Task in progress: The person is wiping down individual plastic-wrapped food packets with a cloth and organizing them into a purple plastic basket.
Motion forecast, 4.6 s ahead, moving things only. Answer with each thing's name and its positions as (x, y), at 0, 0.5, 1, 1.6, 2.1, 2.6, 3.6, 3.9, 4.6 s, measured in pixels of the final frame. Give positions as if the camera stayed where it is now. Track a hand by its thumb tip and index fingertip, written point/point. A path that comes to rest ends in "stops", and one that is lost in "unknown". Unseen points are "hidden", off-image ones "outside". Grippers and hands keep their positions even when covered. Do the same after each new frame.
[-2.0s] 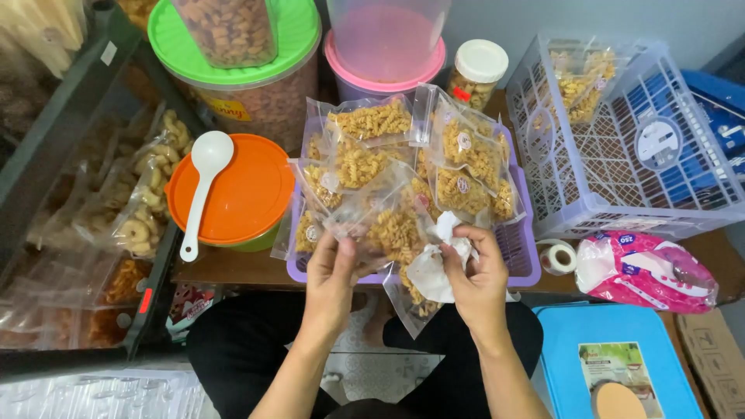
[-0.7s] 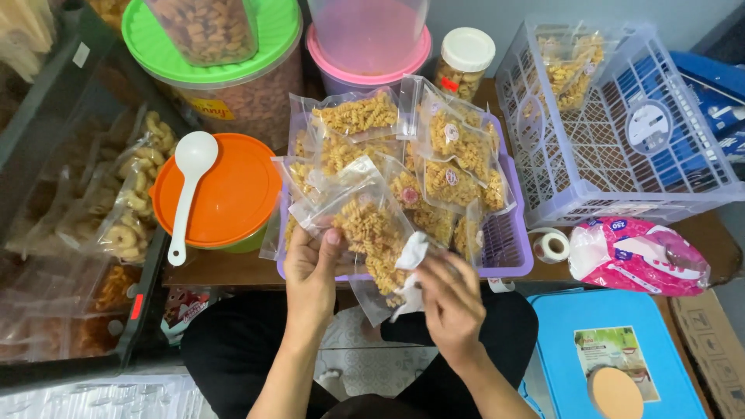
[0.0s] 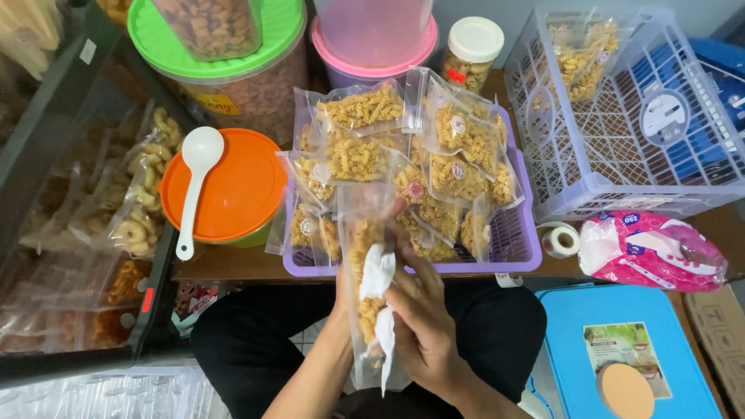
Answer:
crumpled white tissue: (380, 291) (367, 287) (517, 324) (500, 305) (514, 310) (547, 323) (568, 324) (588, 351) (626, 366)
small clear packet of spiral snacks: (365, 277) (344, 275) (394, 291) (411, 289) (417, 293) (516, 329) (544, 314) (548, 318) (548, 334)
left hand: (362, 220)/(404, 205) (332, 227)/(396, 204) (401, 231)/(423, 212) (395, 233)/(419, 217) (399, 234)/(421, 218) (527, 273)/(535, 278) (579, 266)/(562, 270) (570, 267)/(563, 271) (553, 295)/(532, 301)
right hand: (395, 315)/(384, 282) (382, 316)/(373, 273) (525, 313)/(504, 309) (507, 277)/(506, 265) (521, 280)/(521, 273) (556, 286)/(557, 275) (572, 292)/(574, 288) (578, 320)/(581, 316) (609, 329)/(608, 321)

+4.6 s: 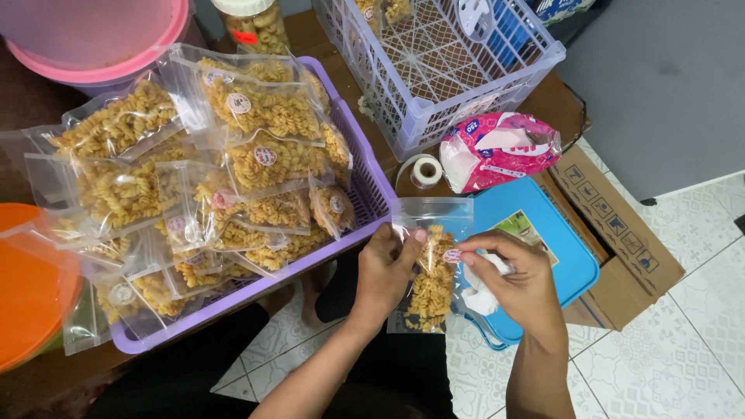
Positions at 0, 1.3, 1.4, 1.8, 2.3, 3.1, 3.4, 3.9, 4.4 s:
crumpled white tissue: (484, 285) (462, 272) (461, 269) (468, 262) (488, 222) outside outside outside outside
small clear packet of spiral snacks: (430, 274) (431, 269) (430, 269) (428, 252) (443, 171) outside outside outside outside
small round pink sticker: (452, 256) (439, 240) (440, 238) (435, 229) (454, 171) outside outside outside outside
left hand: (420, 236)/(409, 248) (435, 237)/(419, 240) (435, 232)/(418, 234) (423, 228)/(409, 231) (420, 174)/(420, 161) outside outside outside outside
right hand: (463, 255)/(459, 249) (445, 245)/(440, 234) (442, 247)/(442, 231) (454, 237)/(485, 198) (478, 171)/(479, 168) outside outside outside outside

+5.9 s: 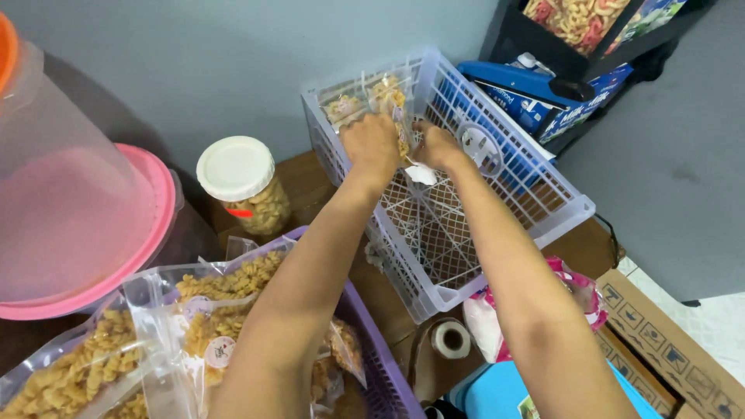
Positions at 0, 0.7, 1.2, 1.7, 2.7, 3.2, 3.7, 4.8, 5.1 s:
crumpled white tissue: (420, 173) (428, 151) (420, 149) (428, 147) (359, 367) outside outside outside outside
small clear packet of spiral snacks: (402, 130) (418, 122) (413, 116) (412, 116) (391, 155) stops
small round pink sticker: hidden (428, 116) (414, 112) (413, 110) (391, 141) stops
left hand: (384, 141)/(383, 137) (401, 105)/(405, 104) (396, 112)/(404, 95) (399, 112)/(405, 96) (180, 411)/(209, 359) outside outside outside outside
right hand: (411, 162)/(409, 130) (416, 132)/(437, 127) (406, 128)/(434, 116) (412, 131)/(440, 112) (315, 315)/(298, 278) outside/(231, 418) outside/(287, 407) outside outside

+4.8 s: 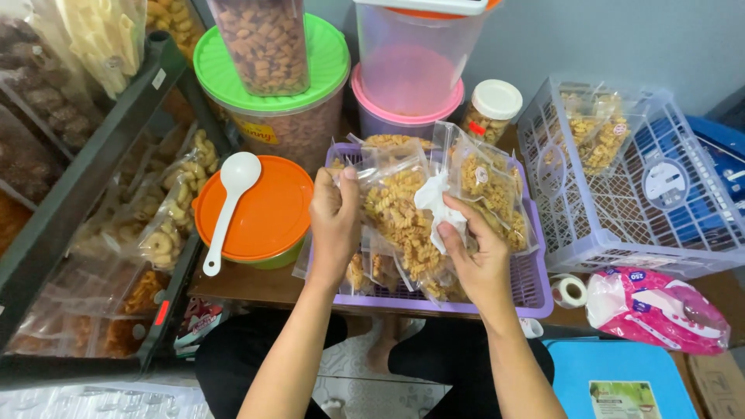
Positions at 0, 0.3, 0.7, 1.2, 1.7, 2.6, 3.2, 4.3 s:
crumpled white tissue: (439, 207) (458, 204) (440, 220) (409, 204) (438, 184) (433, 266) (430, 301) (428, 273)
large clear packet of spiral snacks: (404, 215) (418, 206) (409, 218) (416, 242) (418, 231) (394, 222) (395, 232) (406, 229)
left hand: (342, 174)/(350, 184) (382, 203)/(384, 181) (391, 227)/(372, 185) (415, 246)/(406, 204) (403, 241)/(393, 196) (375, 229)/(370, 212) (373, 236)/(379, 211) (392, 243)/(401, 218)
right hand: (441, 225)/(447, 195) (457, 218)/(465, 190) (437, 240)/(444, 211) (434, 216)/(410, 192) (470, 208)/(451, 179) (450, 278)/(446, 270) (452, 309)/(443, 284) (453, 274)/(439, 266)

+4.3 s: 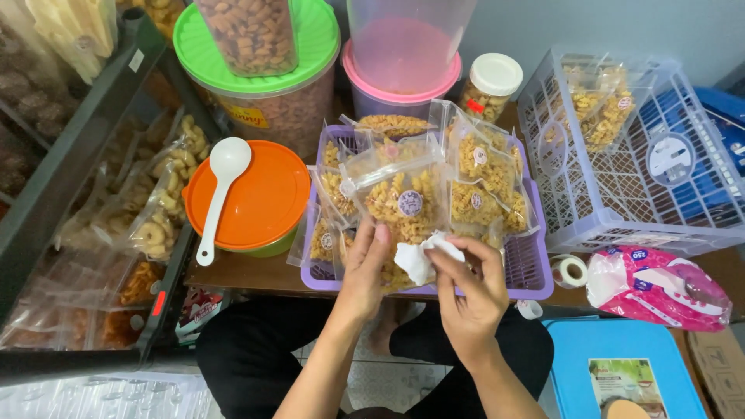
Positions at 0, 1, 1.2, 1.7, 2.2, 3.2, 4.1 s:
crumpled white tissue: (421, 257) (443, 173) (435, 209) (428, 277) (496, 275) (728, 160) (591, 158)
large clear packet of spiral snacks: (399, 212) (419, 233) (415, 228) (408, 213) (432, 232) (723, 119) (577, 138)
left hand: (383, 227)/(394, 201) (398, 254)/(413, 238) (403, 232)/(416, 204) (387, 223)/(410, 212) (397, 243)/(415, 229) (680, 106)/(683, 119) (576, 103)/(571, 106)
right hand: (448, 258)/(432, 250) (472, 180)/(453, 164) (462, 220)/(445, 207) (448, 273)/(433, 266) (523, 244)/(501, 229) outside/(742, 137) (597, 143)/(593, 147)

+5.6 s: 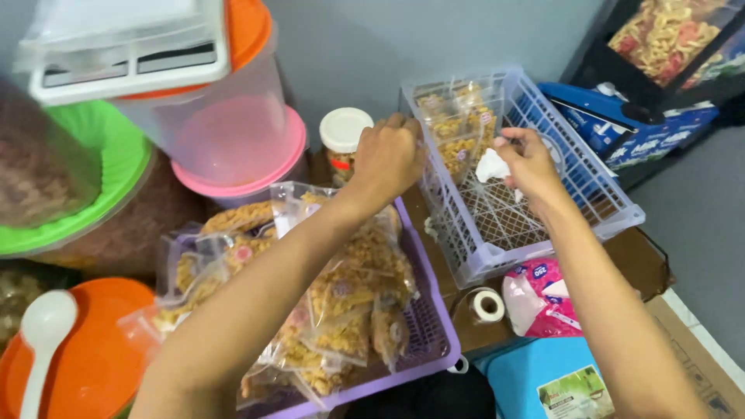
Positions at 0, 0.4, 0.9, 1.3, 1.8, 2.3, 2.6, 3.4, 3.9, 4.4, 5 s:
crumpled white tissue: (492, 165) (479, 265) (380, 344) (421, 335) (435, 322) (432, 329) (412, 332) (336, 356) (278, 392) (319, 372) (326, 370)
clear snack packet with round label: (390, 329) (390, 329) (390, 329) (390, 329) (390, 329) (386, 319) (358, 319) (321, 343) (294, 368) (308, 388) (315, 356)
left hand: (421, 149)/(414, 138) (253, 224)/(251, 208) (163, 385)/(166, 370) outside (422, 378)/(379, 370) (393, 368)/(385, 371) (356, 376)/(351, 388) (229, 410)/outside (208, 402)/(239, 398) (179, 395)/(202, 406) outside/(262, 366)
right hand: (497, 139)/(503, 135) (480, 233)/(469, 213) (383, 306)/(365, 284) (435, 334)/(423, 292) (443, 317)/(445, 288) (444, 320)/(443, 294) (418, 325)/(423, 301) (335, 361)/(330, 348) (302, 411)/(278, 380) (319, 410)/(320, 357) (319, 397)/(317, 359)

